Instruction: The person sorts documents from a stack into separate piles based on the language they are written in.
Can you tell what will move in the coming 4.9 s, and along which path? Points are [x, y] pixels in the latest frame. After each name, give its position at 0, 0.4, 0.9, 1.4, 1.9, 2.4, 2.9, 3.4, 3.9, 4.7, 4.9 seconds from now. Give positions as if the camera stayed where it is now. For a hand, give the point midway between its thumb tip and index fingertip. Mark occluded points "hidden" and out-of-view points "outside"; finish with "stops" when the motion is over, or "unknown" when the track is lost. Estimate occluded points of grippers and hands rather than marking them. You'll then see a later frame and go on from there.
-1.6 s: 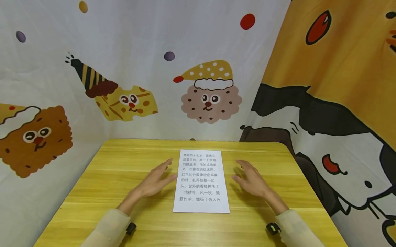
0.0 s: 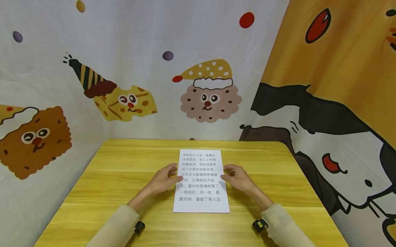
white sheet with Chinese text: [201, 179] [201, 179] [201, 179] [201, 179] [201, 179] [201, 179] [203, 178] [203, 173] [201, 174] [188, 176] [184, 177]
left hand: [180, 171] [181, 171] [182, 171] [181, 169] [180, 169] [180, 169] [180, 170] [182, 168] [179, 168] [166, 168] [161, 169]
right hand: [223, 173] [223, 173] [223, 173] [222, 170] [222, 170] [223, 172] [226, 171] [227, 168] [224, 168] [213, 168] [209, 168]

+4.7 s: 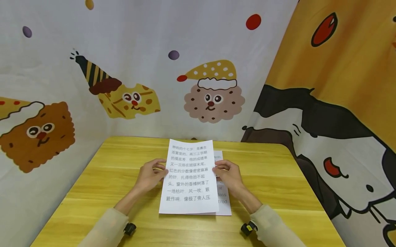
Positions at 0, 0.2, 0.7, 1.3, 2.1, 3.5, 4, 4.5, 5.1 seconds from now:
white sheet with Chinese text: [190, 175] [185, 176] [176, 179] [161, 181] [146, 181] [143, 183] stops
left hand: [168, 167] [163, 167] [154, 170] [140, 171] [126, 173] [120, 173] [124, 167] [141, 167] [166, 169]
right hand: [215, 168] [210, 168] [200, 171] [186, 173] [171, 176] [167, 180] [166, 179] [175, 178] [197, 178]

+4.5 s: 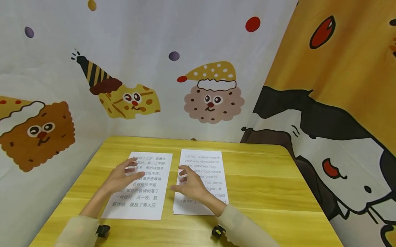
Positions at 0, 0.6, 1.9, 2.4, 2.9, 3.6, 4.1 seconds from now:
left hand: [141, 167] [165, 169] [182, 175] [182, 176] [183, 177] [180, 175] [179, 177]
right hand: [175, 178] [196, 178] [223, 178] stops

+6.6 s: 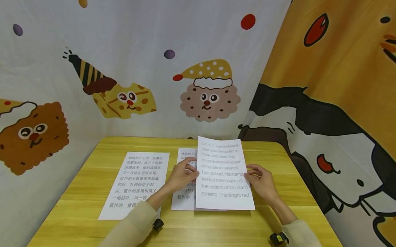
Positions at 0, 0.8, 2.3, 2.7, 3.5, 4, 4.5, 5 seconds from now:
white sheet with English text: [222, 173] [243, 178] [259, 185] stops
left hand: [199, 167] [219, 172] [237, 180] [237, 181] [239, 179] [236, 175] [222, 169] [203, 166]
right hand: [246, 171] [267, 176] [283, 183] [284, 183] [281, 179] [274, 175] [261, 172] [248, 172]

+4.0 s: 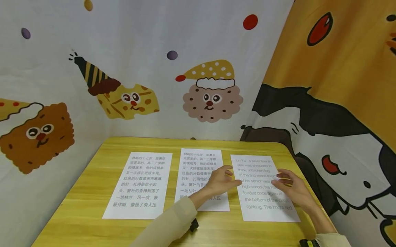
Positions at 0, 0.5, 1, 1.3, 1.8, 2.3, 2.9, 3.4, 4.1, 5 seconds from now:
left hand: [238, 175] [225, 169] [205, 166] [192, 166] [181, 168] stops
right hand: [277, 176] [264, 173] [250, 172] [241, 173] [230, 174] [226, 175] stops

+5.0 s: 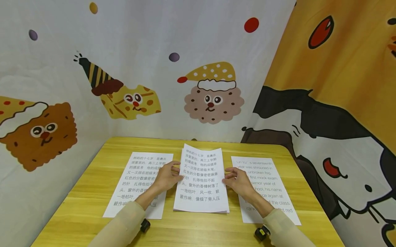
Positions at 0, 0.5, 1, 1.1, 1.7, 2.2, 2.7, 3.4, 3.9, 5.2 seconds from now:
white sheet with Chinese text: [202, 178] [202, 177] [201, 175] [200, 175] [194, 174] [183, 174] [170, 176] [152, 180] [145, 180] [143, 183]
left hand: [182, 171] [183, 170] [181, 168] [180, 168] [172, 168] [161, 169] [146, 171] [128, 175] [122, 175] [121, 178]
right hand: [225, 176] [225, 176] [225, 174] [225, 174] [218, 173] [208, 172] [194, 174] [176, 179] [169, 179] [166, 183]

